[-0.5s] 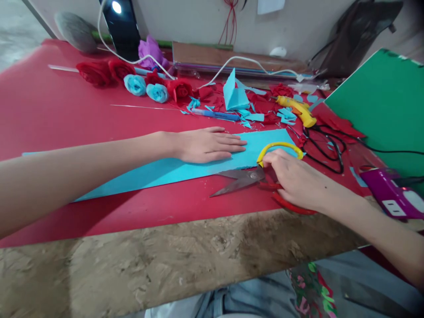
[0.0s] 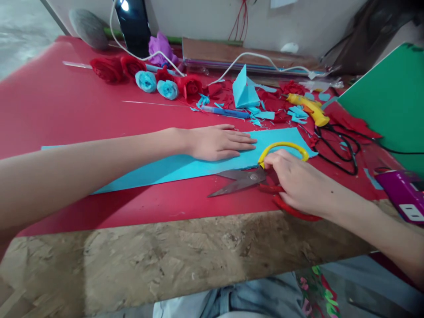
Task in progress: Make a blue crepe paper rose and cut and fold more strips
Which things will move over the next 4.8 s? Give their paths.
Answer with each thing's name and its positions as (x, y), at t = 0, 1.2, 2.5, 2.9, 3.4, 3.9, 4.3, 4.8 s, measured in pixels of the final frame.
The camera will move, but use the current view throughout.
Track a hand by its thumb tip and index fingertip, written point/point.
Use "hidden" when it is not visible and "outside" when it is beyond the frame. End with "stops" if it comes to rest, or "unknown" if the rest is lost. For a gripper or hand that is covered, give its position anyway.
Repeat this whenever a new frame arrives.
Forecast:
scissors with yellow and red handles: (261, 177) (252, 181) (251, 171) (254, 176) (242, 178) (227, 174) (228, 179) (219, 183)
long blue crepe paper strip: (199, 167) (190, 167) (201, 162) (205, 162) (206, 161) (213, 157) (218, 155) (217, 153)
left hand: (240, 155)/(255, 149) (216, 154)/(232, 150) (212, 150)/(227, 142) stops
right hand: (283, 180)/(263, 170) (274, 186)/(254, 173) (272, 175)/(253, 164) (274, 178)/(255, 167) (259, 177)/(244, 174) (250, 176)/(231, 170) (247, 178)/(230, 174) (240, 181)/(220, 174)

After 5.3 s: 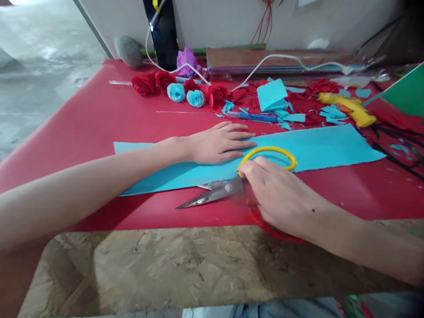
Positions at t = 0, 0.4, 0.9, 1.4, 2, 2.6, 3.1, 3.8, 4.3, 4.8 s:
scissors with yellow and red handles: (238, 186) (240, 190) (235, 192) (236, 192) (228, 190) (217, 189) (210, 191) (196, 194) (192, 197) (185, 199)
left hand: (242, 155)/(256, 146) (242, 155)/(256, 146) (243, 154)/(258, 145) (192, 169)/(207, 164) (191, 171)/(206, 163) (192, 171)/(207, 164) (192, 171)/(208, 164) (193, 171)/(209, 163) (192, 172)/(210, 163) (193, 167)/(209, 160)
right hand: (261, 185)/(241, 180) (262, 188)/(242, 182) (257, 194)/(237, 178) (259, 194)/(239, 181) (253, 190)/(232, 184) (238, 189)/(222, 184) (231, 191)/(217, 188) (219, 192)/(204, 189) (214, 194)/(200, 191) (208, 197)/(195, 194)

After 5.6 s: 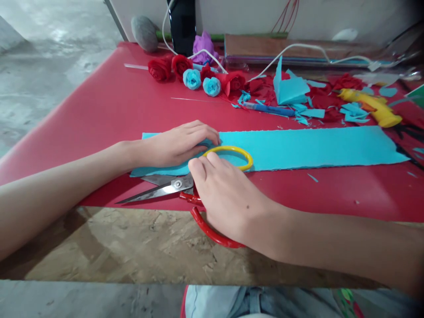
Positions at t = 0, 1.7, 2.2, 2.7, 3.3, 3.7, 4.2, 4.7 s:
scissors with yellow and red handles: (189, 183) (351, 90) (324, 97) (328, 106) stops
left hand: (207, 148)/(219, 148) (216, 143)/(238, 147) unknown
right hand: (209, 181)/(195, 179) (349, 85)/(352, 79) (322, 88)/(322, 83) (327, 96)/(314, 97) (312, 130)/(302, 126) (314, 115)/(307, 117) (308, 126)/(293, 127) (276, 164)/(262, 162)

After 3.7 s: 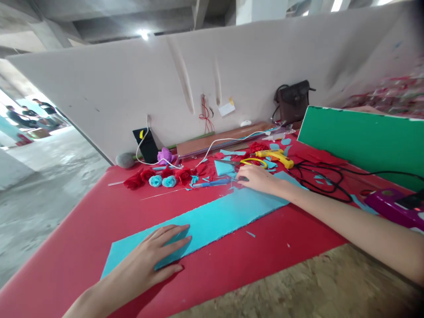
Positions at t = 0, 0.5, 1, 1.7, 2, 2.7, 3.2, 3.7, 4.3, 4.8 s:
long blue crepe paper strip: (213, 219) (212, 220) (207, 220) (210, 235) (211, 234) (211, 234) (211, 235) (212, 236) (211, 236) (215, 213)
left hand: (177, 264)/(192, 241) (169, 253)/(183, 249) (118, 262)/(146, 251) (161, 231)/(177, 224) (171, 235)/(168, 214) (162, 258)/(170, 224) (158, 253)/(171, 227) (156, 256)/(169, 229) (156, 257)/(169, 229) (145, 274)/(161, 243)
right hand: (239, 181)/(238, 182) (233, 194)/(227, 196) (212, 240)/(209, 237) (176, 211)/(184, 224) (179, 217)/(184, 226) (190, 228)/(197, 231) (190, 229)/(197, 232) (191, 229)/(196, 231) (191, 228)/(194, 223) (184, 241)/(175, 242)

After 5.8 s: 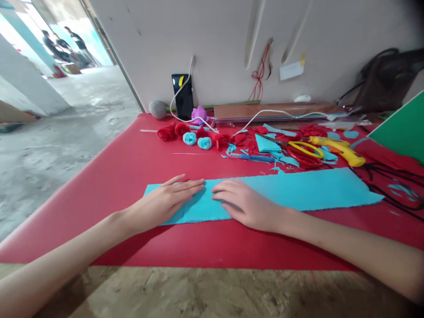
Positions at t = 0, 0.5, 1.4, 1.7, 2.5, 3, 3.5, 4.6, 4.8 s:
long blue crepe paper strip: (256, 187) (250, 196) (252, 195) (252, 195) (261, 197) stops
small folded stack of blue crepe paper: (267, 145) (264, 142) (267, 142) (266, 139) (243, 153) (231, 162) (202, 196) (219, 187) (237, 152)
left hand: (188, 197)/(206, 187) (189, 221)/(206, 188) (190, 222)/(207, 188) (190, 222)/(207, 188) (238, 149)/(244, 150) (225, 161)/(229, 164) (186, 193)/(194, 194) (200, 182)/(205, 181) (194, 185)/(202, 181)
right hand: (224, 204)/(213, 201) (264, 145)/(258, 144) (277, 146)/(266, 139) (275, 137)/(267, 136) (257, 142)/(250, 143) (238, 155)/(244, 154) (219, 202)/(213, 208) (226, 195)/(217, 182) (243, 151)/(241, 151)

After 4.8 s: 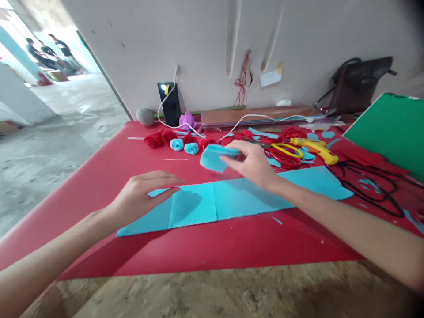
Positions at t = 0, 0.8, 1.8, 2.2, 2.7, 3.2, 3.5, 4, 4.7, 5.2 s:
long blue crepe paper strip: (235, 199) (240, 199) (236, 206) (231, 207) (230, 207) (230, 208) (230, 209) (232, 206) (229, 205) (228, 206)
small folded stack of blue crepe paper: (217, 157) (242, 149) stops
left hand: (176, 191)/(185, 188) (170, 211)/(192, 214) (174, 193)/(191, 199) (166, 197)/(184, 193) (173, 222)/(184, 187) (170, 205)/(178, 179) (169, 209)/(183, 212) (174, 214)/(187, 210) (171, 207)/(191, 205) (168, 206)/(188, 198)
right hand: (223, 157)/(221, 156) (262, 191)/(245, 191) (230, 191)/(220, 191) (229, 195)/(218, 196) (230, 198)/(218, 199) (231, 199)/(218, 198) (231, 198)/(218, 198) (227, 203)/(219, 189) (226, 210)/(212, 197) (226, 212)/(212, 197)

